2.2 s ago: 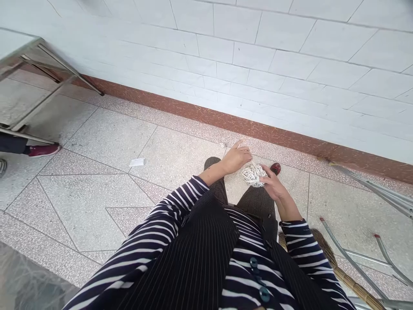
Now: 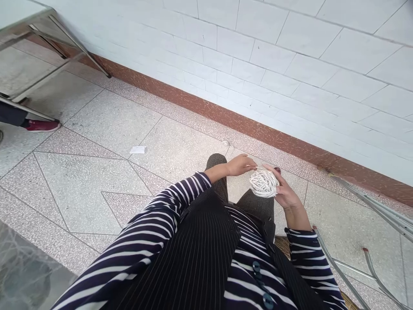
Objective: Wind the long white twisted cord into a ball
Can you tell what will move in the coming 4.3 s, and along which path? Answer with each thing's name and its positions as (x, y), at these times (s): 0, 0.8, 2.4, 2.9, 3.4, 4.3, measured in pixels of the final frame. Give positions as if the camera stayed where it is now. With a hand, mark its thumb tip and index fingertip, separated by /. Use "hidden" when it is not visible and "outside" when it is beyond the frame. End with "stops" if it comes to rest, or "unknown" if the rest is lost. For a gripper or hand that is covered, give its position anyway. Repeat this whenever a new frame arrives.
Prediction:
ball of white twisted cord: (264, 183) (310, 174) (399, 193) (405, 208) (380, 191) (402, 162)
left hand: (256, 169)/(256, 171) (249, 154)/(252, 154) outside outside/(273, 21) (259, 131)/(264, 127) (248, 159)/(250, 162)
right hand: (272, 187)/(264, 166) (334, 177)/(317, 155) unknown

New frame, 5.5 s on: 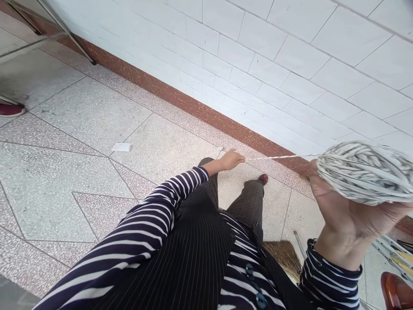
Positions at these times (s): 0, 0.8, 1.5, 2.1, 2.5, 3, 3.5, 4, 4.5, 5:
ball of white twisted cord: (366, 173) (305, 167) (312, 198) (312, 202) (353, 228) (332, 218) (261, 183) (253, 194) (251, 196) (285, 195)
left hand: (244, 161)/(242, 165) (257, 163)/(255, 169) (230, 161)/(234, 163) (229, 177)/(227, 181) (227, 129)/(226, 132) (243, 121)/(249, 117) (258, 184)/(261, 179) (241, 192)/(245, 193) (235, 189)/(242, 189) (230, 165)/(234, 166)
right hand: (402, 183)/(376, 158) (320, 173)/(319, 157) (331, 211)/(330, 191) (329, 211)/(320, 190) (398, 252)/(367, 211) (352, 231)/(346, 206) (271, 186)/(269, 175) (263, 196)/(260, 184) (263, 201)/(261, 185) (298, 201)/(289, 182)

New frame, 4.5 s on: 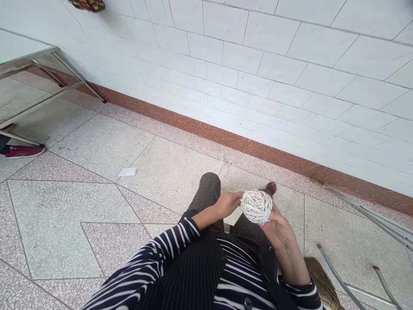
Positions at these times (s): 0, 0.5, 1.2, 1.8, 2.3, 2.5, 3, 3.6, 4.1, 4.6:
ball of white twisted cord: (256, 207) (291, 201) (270, 198) (249, 199) (253, 207) (267, 200) (265, 188) (275, 189) (276, 180) (281, 175)
left hand: (239, 200)/(247, 199) (231, 176)/(236, 176) (250, 199)/(250, 206) (243, 196)/(239, 200) (243, 198)/(246, 201) (244, 201)/(245, 207) (244, 204)/(243, 206) (240, 201)/(246, 201) (240, 200)/(246, 200) (252, 183)/(256, 175)
right hand: (267, 210)/(263, 193) (303, 205)/(291, 186) (275, 203)/(276, 184) (248, 205)/(250, 190) (259, 216)/(258, 192) (271, 210)/(270, 186) (263, 196)/(273, 180) (275, 197)/(283, 179) (277, 189)/(287, 172) (281, 187)/(287, 164)

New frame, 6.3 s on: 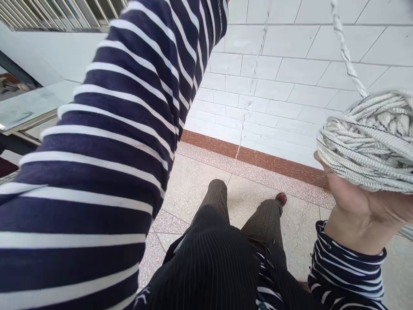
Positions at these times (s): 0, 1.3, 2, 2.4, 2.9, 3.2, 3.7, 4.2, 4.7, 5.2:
ball of white twisted cord: (369, 142) (354, 169) (279, 165) (277, 171) (307, 163) (292, 160) (261, 182) (252, 191) (248, 193) (260, 182)

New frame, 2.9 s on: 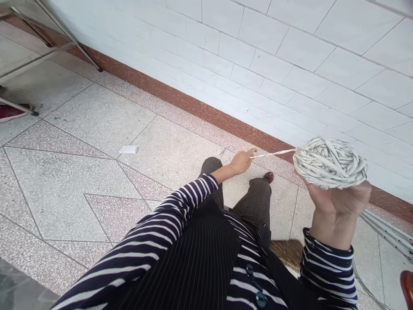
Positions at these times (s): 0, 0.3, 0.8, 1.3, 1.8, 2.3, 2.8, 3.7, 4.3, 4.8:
ball of white twisted cord: (330, 164) (306, 153) (263, 170) (252, 178) (248, 180) (264, 171) (294, 156) (391, 179) (392, 193) (378, 186)
left hand: (250, 160)/(257, 154) (245, 182)/(254, 174) (258, 166)/(254, 167) (256, 166)/(249, 170) (254, 168)/(247, 173) (248, 165)/(243, 168) (260, 162)/(257, 167) (238, 146)/(235, 150) (246, 78)/(248, 81) (264, 91)/(269, 91)
right hand: (340, 172)/(341, 152) (308, 157)/(321, 144) (259, 175)/(262, 161) (258, 184)/(256, 169) (254, 187)/(254, 169) (266, 180)/(269, 162) (288, 170)/(309, 148) unknown

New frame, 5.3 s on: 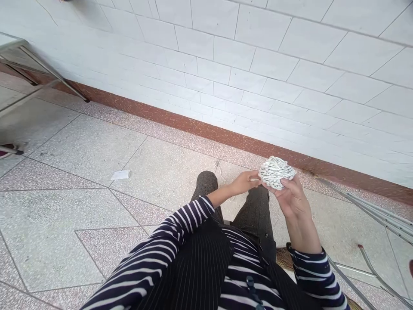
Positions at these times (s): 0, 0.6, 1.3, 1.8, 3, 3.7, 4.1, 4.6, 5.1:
ball of white twisted cord: (277, 173) (284, 175) (304, 181) (278, 180) (340, 174) (267, 196) (267, 205) (250, 196) (248, 198)
left hand: (261, 183)/(265, 176) (251, 178)/(252, 185) (233, 167)/(236, 167) (256, 185)/(258, 189) (235, 170)/(238, 166) (251, 212)/(248, 218) (240, 211)/(243, 216) (231, 195)/(233, 200) (231, 188)/(234, 190)
right hand: (281, 178)/(285, 167) (291, 183)/(292, 168) (315, 194)/(314, 174) (284, 187)/(287, 174) unknown

